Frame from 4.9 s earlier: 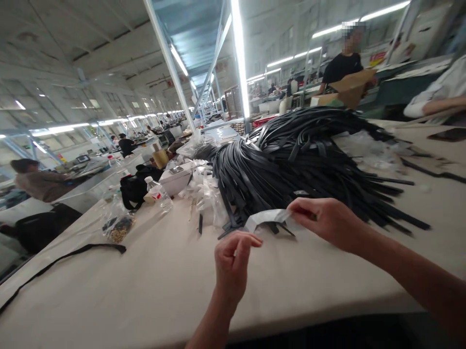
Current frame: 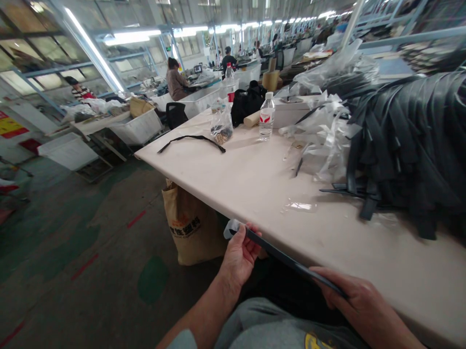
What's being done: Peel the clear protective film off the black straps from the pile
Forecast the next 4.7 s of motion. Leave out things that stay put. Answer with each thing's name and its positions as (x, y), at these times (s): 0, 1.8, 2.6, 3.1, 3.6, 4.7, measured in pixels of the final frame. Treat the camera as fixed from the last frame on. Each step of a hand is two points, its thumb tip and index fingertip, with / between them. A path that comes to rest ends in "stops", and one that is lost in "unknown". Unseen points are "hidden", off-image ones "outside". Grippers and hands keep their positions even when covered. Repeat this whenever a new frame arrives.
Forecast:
black strap: (293, 263) (296, 267) (282, 278) (257, 281) (287, 310) (375, 312)
clear plastic film strip: (233, 229) (242, 248) (263, 250) (233, 263) (261, 298) (319, 327)
left hand: (244, 226)/(250, 226) (258, 243)/(265, 244) (269, 260)/(279, 261) (196, 223)/(198, 218) (255, 239)/(251, 231) (320, 259)/(322, 270)
right hand: (312, 281)/(299, 272) (317, 282)/(301, 263) (285, 277)/(269, 276) unknown

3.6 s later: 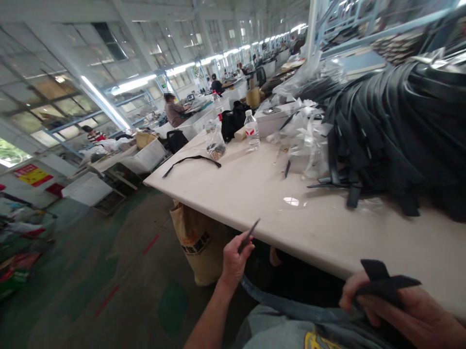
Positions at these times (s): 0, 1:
black strap: (291, 307) (357, 291)
clear plastic film strip: (266, 299) (309, 311)
left hand: (253, 243)/(251, 236) (310, 251)/(316, 263)

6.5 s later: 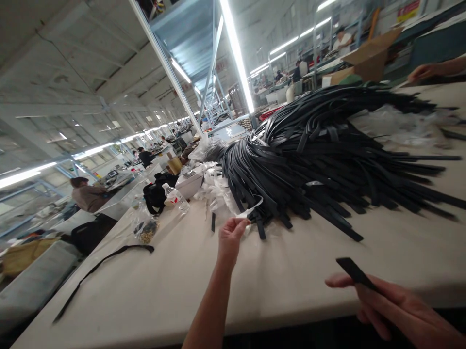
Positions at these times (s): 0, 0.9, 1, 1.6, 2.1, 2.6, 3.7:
black strap: (360, 277) (341, 282) (336, 279) (337, 256) (319, 260) (310, 271) (280, 347)
clear plastic film strip: (248, 210) (257, 189) (254, 193) (280, 257) (268, 285) (256, 306) outside
left hand: (247, 220)/(247, 220) (272, 204)/(265, 188) (255, 199)/(264, 186) (283, 286)/(292, 284) outside/(276, 341) outside outside
right hand: (349, 275)/(324, 273) (274, 252)/(251, 242) (273, 246)/(252, 235) (270, 209)/(263, 205) (265, 219)/(263, 214) (260, 232)/(260, 227) outside

